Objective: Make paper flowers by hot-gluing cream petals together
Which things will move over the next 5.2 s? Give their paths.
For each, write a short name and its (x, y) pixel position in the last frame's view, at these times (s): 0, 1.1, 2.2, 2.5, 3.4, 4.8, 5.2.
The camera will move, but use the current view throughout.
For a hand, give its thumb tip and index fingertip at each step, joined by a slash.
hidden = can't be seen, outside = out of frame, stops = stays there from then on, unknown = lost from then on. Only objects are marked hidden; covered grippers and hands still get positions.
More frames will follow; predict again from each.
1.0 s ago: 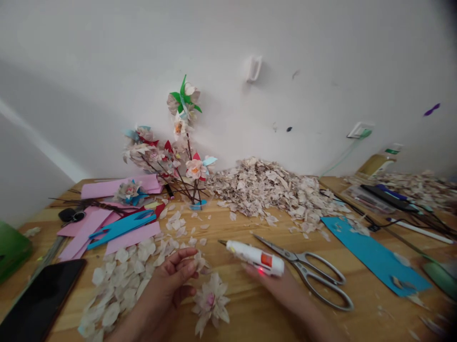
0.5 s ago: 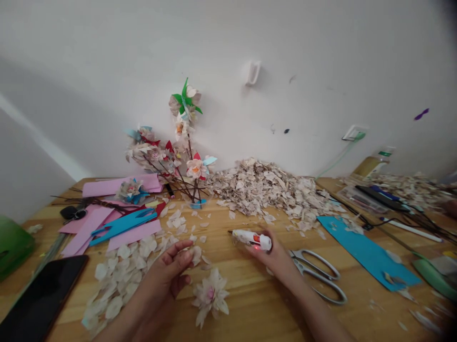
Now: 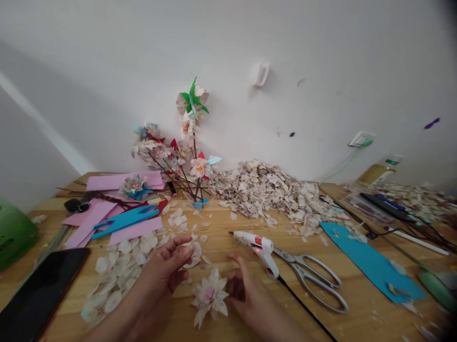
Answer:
cream paper flower with pink center: (210, 295) (248, 267) (240, 281) (240, 283) (237, 289) (231, 302) (231, 306)
cream paper petal: (194, 252) (214, 269) (220, 283) hidden hidden hidden hidden
left hand: (195, 248)/(189, 238) (214, 271)/(210, 254) (223, 285)/(221, 269) (215, 292)/(221, 266) (216, 313)/(213, 249) (223, 303)/(215, 259) (222, 302)/(216, 263)
right hand: (229, 298)/(224, 258) (243, 270)/(264, 244) (236, 283)/(259, 255) (236, 286)/(258, 257) (225, 298)/(243, 253) (217, 331)/(231, 256) (221, 333)/(233, 259)

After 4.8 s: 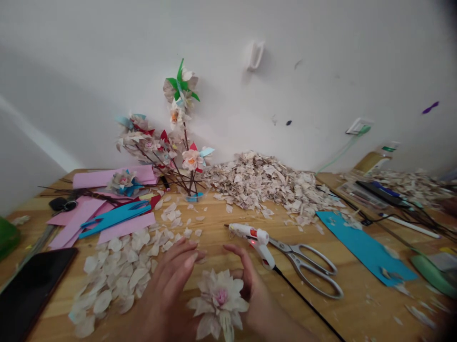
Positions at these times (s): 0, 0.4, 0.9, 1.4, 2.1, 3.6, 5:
cream paper flower with pink center: (220, 301) (220, 305) (219, 309) (220, 309) (228, 279) (208, 282) (207, 294)
left hand: (214, 300)/(203, 257) (213, 300)/(204, 260) (201, 294)/(201, 268) (196, 286)/(192, 251) (171, 232)/(163, 207) (98, 201)/(94, 193) (130, 266)/(160, 250)
right hand: (209, 329)/(225, 250) (214, 329)/(227, 253) (214, 326)/(229, 256) (215, 327)/(228, 259) (225, 284)/(238, 240) (226, 297)/(215, 248) (250, 260)/(243, 242)

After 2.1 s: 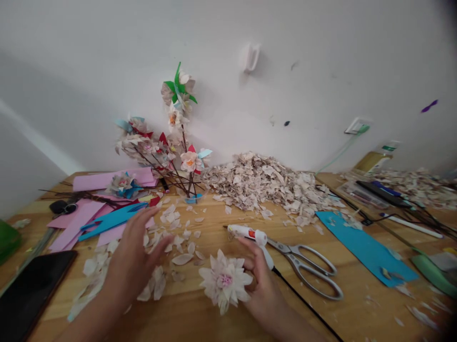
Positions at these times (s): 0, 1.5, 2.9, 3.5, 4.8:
cream paper flower with pink center: (226, 280) (207, 283) (205, 295) stops
left hand: (169, 234)/(161, 209) (97, 203)/(93, 195) (128, 268)/(159, 252) (143, 272)/(169, 260) (151, 259)/(172, 239)
right hand: (223, 285)/(236, 241) (224, 298)/(213, 250) (248, 261)/(241, 243) (250, 258)/(245, 239) (272, 245)/(283, 230)

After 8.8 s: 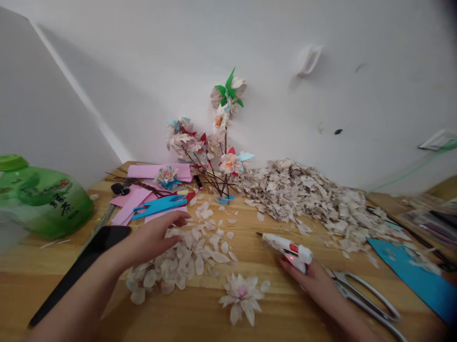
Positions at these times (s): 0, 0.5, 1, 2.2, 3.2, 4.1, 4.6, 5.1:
white hot glue gun: (289, 249) (290, 250) (290, 251) (300, 254) (297, 253) (312, 256) (299, 259) (295, 264)
cream paper petal: hidden hidden hidden hidden hidden (234, 243) (267, 282) (264, 290)
left hand: (181, 235)/(190, 220) (160, 257)/(180, 236) (170, 270)/(196, 251) (188, 252)/(201, 230) (196, 231)/(201, 209) (229, 241)/(224, 229) (263, 278)/(249, 264) (274, 298)/(249, 276)
right hand: (282, 259)/(278, 250) (282, 259)/(279, 251) (282, 260)/(279, 253) (285, 259)/(282, 275) (283, 258)/(281, 271) (294, 266)/(289, 266) (281, 294)/(280, 278) (276, 300)/(278, 288)

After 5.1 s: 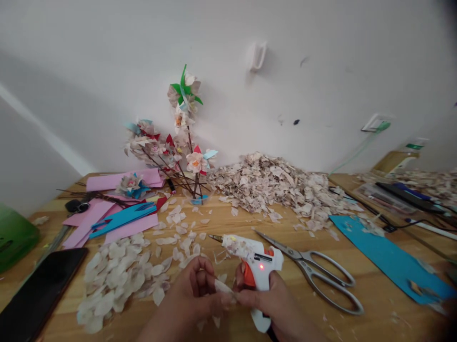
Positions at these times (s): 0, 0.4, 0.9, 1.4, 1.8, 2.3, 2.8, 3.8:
white hot glue gun: (256, 256) (263, 253) (262, 276) stops
cream paper petal: (224, 290) (219, 282) (196, 248) stops
left hand: (231, 296)/(212, 277) (226, 285)/(210, 266) (198, 246)/(187, 237) (201, 249)/(189, 243) stops
right hand: (234, 298)/(239, 284) (245, 282)/(244, 278) (245, 284)/(249, 288) (243, 287)/(255, 298) (244, 288)/(249, 294) stops

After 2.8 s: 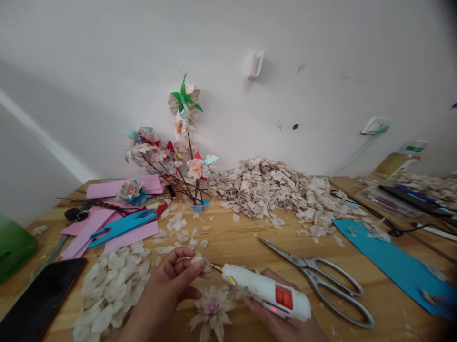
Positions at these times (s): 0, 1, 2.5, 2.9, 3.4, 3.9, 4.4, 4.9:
white hot glue gun: (267, 291) (266, 291) (262, 247) stops
cream paper flower with pink center: (212, 312) (212, 312) (212, 312) (207, 323) (260, 296) (268, 292) (273, 284) (256, 276)
cream paper petal: (199, 262) (200, 262) (174, 249) (186, 254) (192, 257) (198, 257) (202, 261) (219, 286)
left hand: (205, 261)/(192, 254) (204, 260)/(192, 252) (179, 241)/(170, 234) (187, 244)/(180, 232) (192, 253)/(178, 240) (200, 260)/(186, 245) (205, 261)/(193, 246) (220, 280)/(208, 261)
right hand: (248, 298)/(257, 307) (246, 298)/(255, 307) (237, 318)/(247, 251) (220, 324)/(230, 259) (245, 289)/(276, 249) (252, 285)/(280, 253) (255, 277)/(283, 247) (254, 274)/(267, 245)

